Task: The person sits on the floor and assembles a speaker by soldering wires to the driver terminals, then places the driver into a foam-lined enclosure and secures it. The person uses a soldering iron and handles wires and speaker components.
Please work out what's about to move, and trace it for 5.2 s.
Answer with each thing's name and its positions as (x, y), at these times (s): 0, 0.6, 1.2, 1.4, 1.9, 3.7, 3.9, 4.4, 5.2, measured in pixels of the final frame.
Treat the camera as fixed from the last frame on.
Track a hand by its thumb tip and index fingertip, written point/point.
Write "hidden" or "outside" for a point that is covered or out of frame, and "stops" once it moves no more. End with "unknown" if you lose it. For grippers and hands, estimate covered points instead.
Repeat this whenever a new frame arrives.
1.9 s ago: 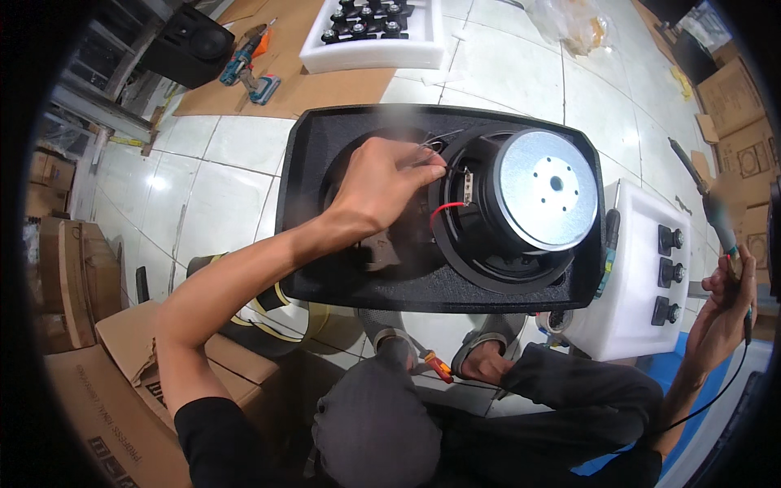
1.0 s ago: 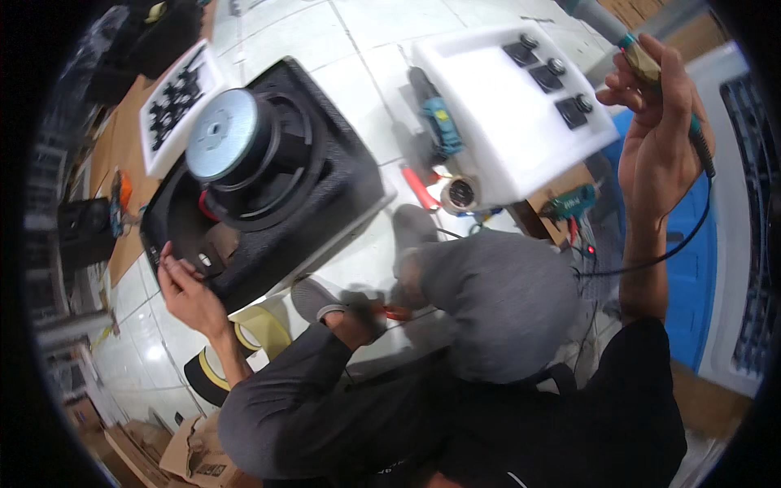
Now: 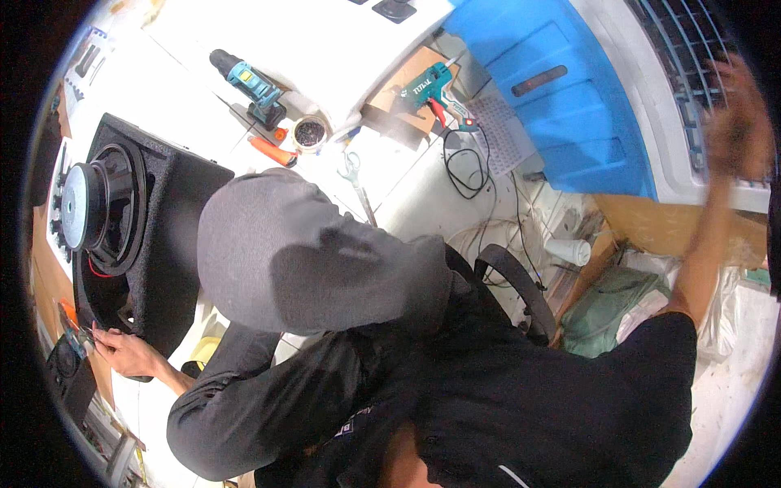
soldering iron with teal handle: hidden (403, 168) (381, 164) (380, 164) hidden hidden hidden hidden hidden
coil of solder wire: hidden (90, 337) (92, 339) (92, 340) (99, 326) stops
left hand: (97, 332)/(98, 324) (99, 333)/(97, 324) (101, 336)/(97, 327) (101, 336)/(98, 327) (107, 330)/(107, 323) stops
right hand: (654, 76)/(648, 64) (425, 196)/(417, 189) (416, 187)/(399, 184) (423, 184)/(402, 182) (394, 101)/(379, 83) (80, 142)/(81, 140) (82, 141)/(81, 141) (79, 139)/(76, 140) (82, 138)/(73, 144)

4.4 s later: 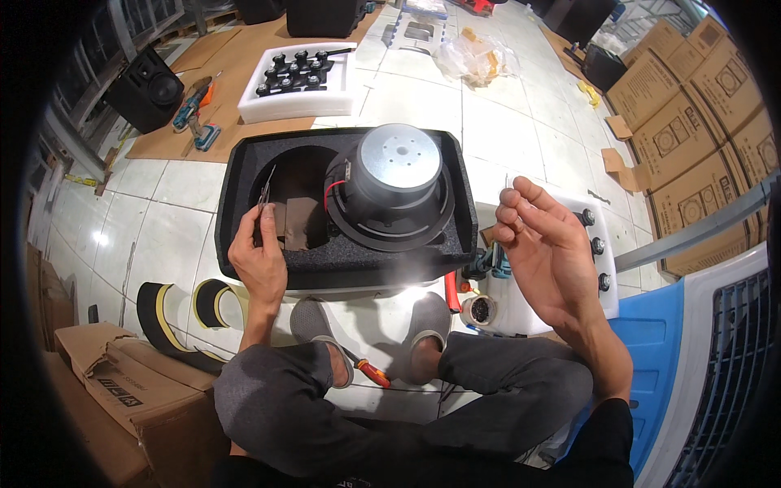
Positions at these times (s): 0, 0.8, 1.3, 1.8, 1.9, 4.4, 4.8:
coil of solder wire: (265, 193) (265, 193) (263, 195) (347, 173) (394, 163) (289, 111) (292, 109)
left hand: (266, 211)/(267, 206) (267, 211)/(267, 206) (267, 211)/(267, 207) (405, 205)/(406, 193) (456, 220)/(458, 202) (275, 150)/(290, 143) (295, 142)/(316, 133)
right hand: (528, 202)/(511, 181) (530, 207)/(514, 185) (529, 206)/(514, 186) (504, 219)/(490, 192) (500, 218)/(484, 193) unknown

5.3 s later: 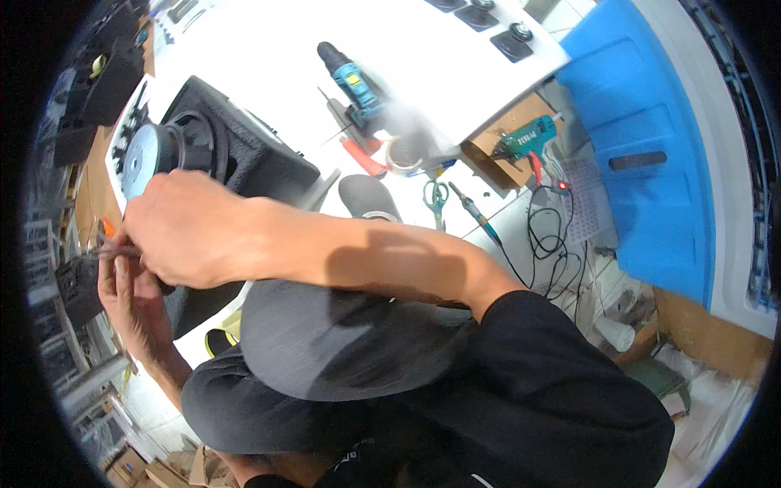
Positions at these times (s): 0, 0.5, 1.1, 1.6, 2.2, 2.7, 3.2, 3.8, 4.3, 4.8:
coil of solder wire: (95, 248) (159, 317) (213, 357) (311, 349) hidden hidden hidden hidden hidden hidden
black speaker driver with silver magnet: (174, 152) (174, 152) (174, 152) (174, 152) (174, 152) (174, 152) (174, 152) (181, 166) (164, 176) (125, 239)
left hand: (118, 261)/(121, 232) (166, 230)/(171, 188) (220, 359)/(228, 356) (320, 325)/(320, 327) (193, 348)/(199, 344) (199, 146)/(142, 116) (205, 153)/(159, 121) (203, 147)/(160, 115) (169, 163)/(129, 142) (113, 265)/(101, 247)
right hand: (157, 259)/(157, 245) (200, 221)/(211, 214) (272, 290)/(270, 256) (281, 287)/(269, 265) (273, 278)/(264, 262) (265, 264)/(265, 251) (254, 274)/(259, 257) (261, 253)/(263, 245) (250, 260)/(253, 252) (188, 217)/(209, 215)

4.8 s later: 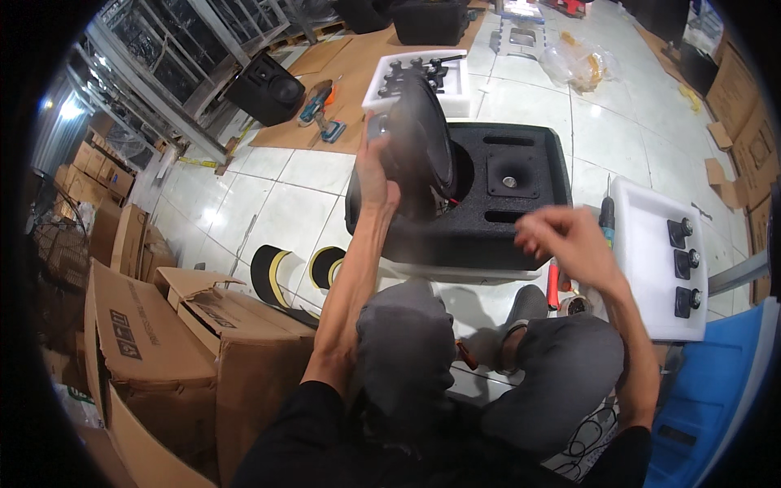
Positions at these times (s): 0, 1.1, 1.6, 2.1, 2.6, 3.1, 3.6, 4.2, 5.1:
left hand: (385, 136)/(381, 111) (369, 147)/(397, 131) (371, 147)/(399, 131) (372, 147)/(402, 131) (376, 148)/(403, 133) (378, 152)/(402, 139) (378, 152)/(403, 137) (380, 158)/(404, 144) (380, 159)/(406, 147)
right hand: (524, 220)/(517, 229) (461, 176)/(456, 171) (449, 176)/(449, 171) (451, 177)/(447, 171) (483, 153)/(474, 167) (487, 144)/(480, 161) (463, 182)/(464, 186) (456, 186)/(459, 184) (458, 188)/(461, 186)

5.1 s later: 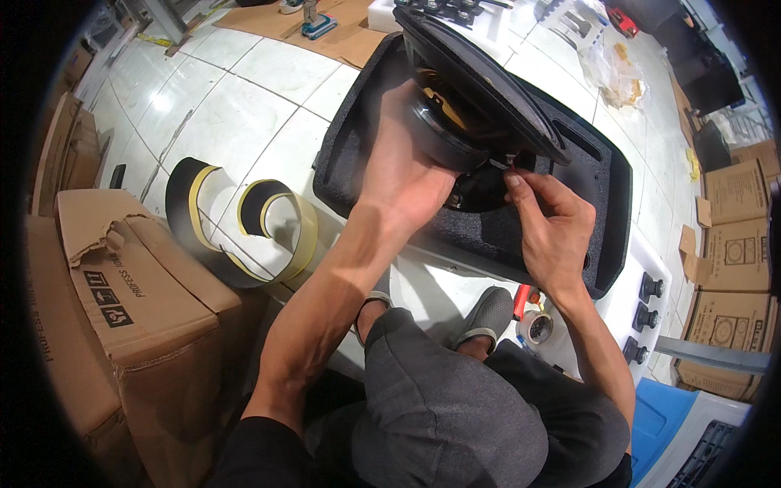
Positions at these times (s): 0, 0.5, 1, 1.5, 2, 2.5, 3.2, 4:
black speaker driver with silver magnet: (476, 98) (474, 95) (468, 94) (453, 97) (452, 104) (459, 112) (463, 121) (461, 137)
left hand: (406, 82)/(450, 81) (403, 81)/(448, 79) (396, 88)/(436, 83) (391, 92)/(417, 83) (346, 65)/(400, 49) (326, 74)/(392, 53) (388, 73)/(401, 73) (423, 74)/(395, 99)
right hand: (513, 179)/(511, 175) (511, 178)/(509, 175) (570, 126)/(545, 143) (535, 125)/(522, 135) (521, 122)/(517, 129) (530, 122)/(530, 137) (531, 132)/(532, 146) (540, 158)/(536, 173)

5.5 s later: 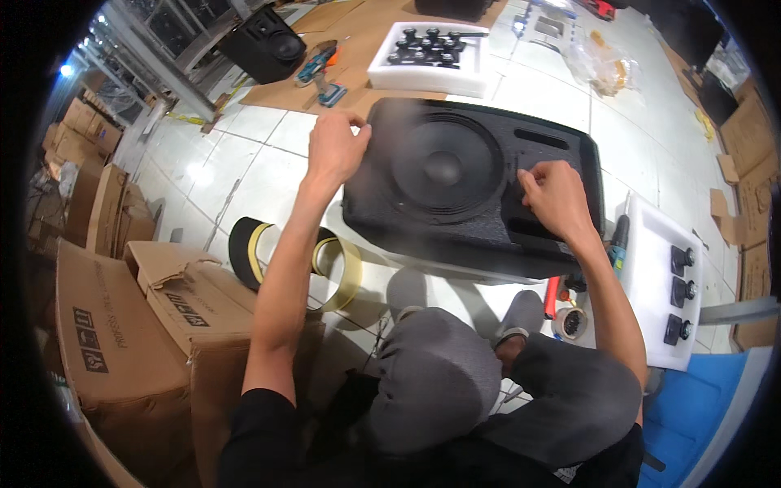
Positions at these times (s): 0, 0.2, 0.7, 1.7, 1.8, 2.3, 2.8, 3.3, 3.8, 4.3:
left hand: (365, 121)/(360, 122) (350, 129)/(344, 129) (405, 124)/(405, 115) (398, 127)/(398, 116) stops
right hand: (527, 165)/(535, 181) (540, 154)/(543, 170) (536, 163)/(540, 179) (534, 169)/(539, 182) (533, 168)/(538, 181) (507, 184)/(513, 169) (495, 193)/(504, 159) (494, 186)/(520, 152) (500, 185)/(524, 144) (506, 188)/(527, 148)

